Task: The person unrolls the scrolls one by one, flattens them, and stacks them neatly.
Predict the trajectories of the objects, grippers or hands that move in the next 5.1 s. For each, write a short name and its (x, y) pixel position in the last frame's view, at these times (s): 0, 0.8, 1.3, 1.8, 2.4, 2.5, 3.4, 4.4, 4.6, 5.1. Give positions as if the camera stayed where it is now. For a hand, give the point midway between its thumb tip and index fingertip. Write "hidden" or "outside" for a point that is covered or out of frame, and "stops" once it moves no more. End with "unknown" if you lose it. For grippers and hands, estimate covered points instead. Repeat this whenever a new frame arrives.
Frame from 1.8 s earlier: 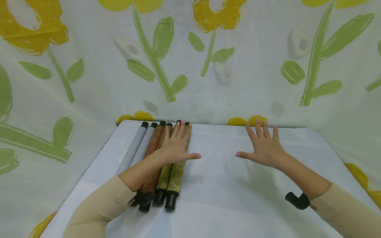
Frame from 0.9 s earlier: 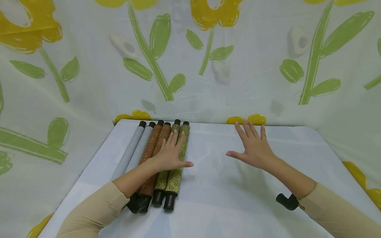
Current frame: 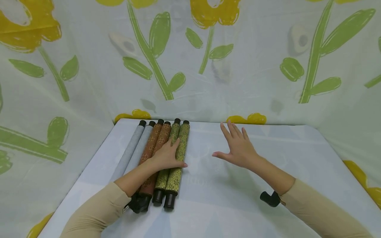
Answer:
green patterned scroll: (173, 161) (173, 161) (173, 161) (172, 161) (174, 161) (174, 161) (178, 161) (184, 162) (186, 163) (191, 164)
right hand: (217, 140) (199, 143) (188, 143) (180, 144) (177, 143) (177, 143) (177, 144) (184, 144) (185, 144) (190, 145)

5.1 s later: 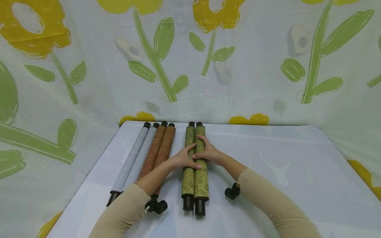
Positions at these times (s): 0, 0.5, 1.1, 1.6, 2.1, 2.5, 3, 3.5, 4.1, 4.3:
green patterned scroll: (195, 163) (204, 165) (217, 168) (229, 168) (243, 167) (246, 164) stops
left hand: (198, 154) (207, 156) (220, 160) (234, 160) (246, 159) (249, 156) (247, 157) (241, 156) stops
right hand: (194, 146) (202, 147) (216, 151) (230, 151) (242, 150) (245, 148) (245, 149) (246, 151) (250, 151) (250, 153)

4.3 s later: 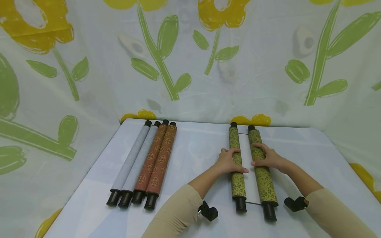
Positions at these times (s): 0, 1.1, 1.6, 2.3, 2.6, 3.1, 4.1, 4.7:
left hand: (244, 160) (238, 159) (241, 161) (236, 162) (235, 161) (234, 162) (228, 161) (223, 161)
right hand: (252, 154) (256, 154) (255, 157) (260, 158) (261, 159) (264, 160) (269, 162) (274, 163)

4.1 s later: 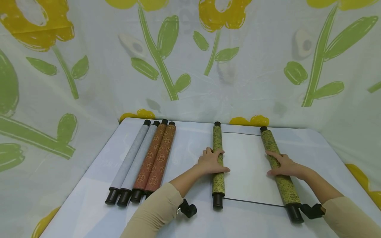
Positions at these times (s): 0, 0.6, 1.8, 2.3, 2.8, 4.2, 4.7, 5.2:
left hand: (226, 161) (221, 160) (216, 161) (211, 160) (206, 157) (210, 157) (209, 158) (204, 158)
right hand: (267, 163) (272, 164) (278, 166) (283, 166) (287, 167) (299, 165) (300, 165) (306, 163)

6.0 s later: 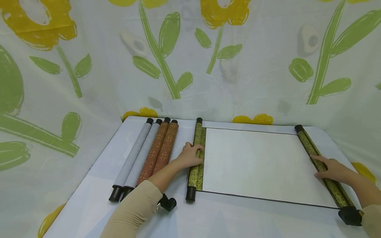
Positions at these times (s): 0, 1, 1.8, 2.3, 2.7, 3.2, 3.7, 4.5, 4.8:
left hand: (202, 155) (200, 155) (200, 154) (197, 154) (189, 149) (176, 140) (163, 141) (158, 145) (159, 148)
right hand: (314, 166) (324, 167) unknown

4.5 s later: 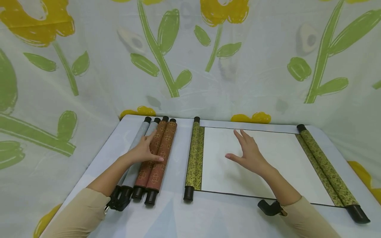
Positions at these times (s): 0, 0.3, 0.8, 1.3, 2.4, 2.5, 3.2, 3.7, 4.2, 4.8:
reddish-brown patterned scroll: (157, 157) (157, 157) (157, 157) (159, 158) (159, 158) (159, 158) (161, 159) (163, 159) (166, 155) (171, 152)
left hand: (158, 144) (158, 148) (160, 153) (162, 153) (162, 153) (161, 153) (163, 157) (165, 155) (167, 151) (171, 148)
right hand: (229, 144) (221, 143) (210, 140) (196, 138) (169, 140) (167, 140) (162, 148) (165, 149) (164, 144) (169, 140)

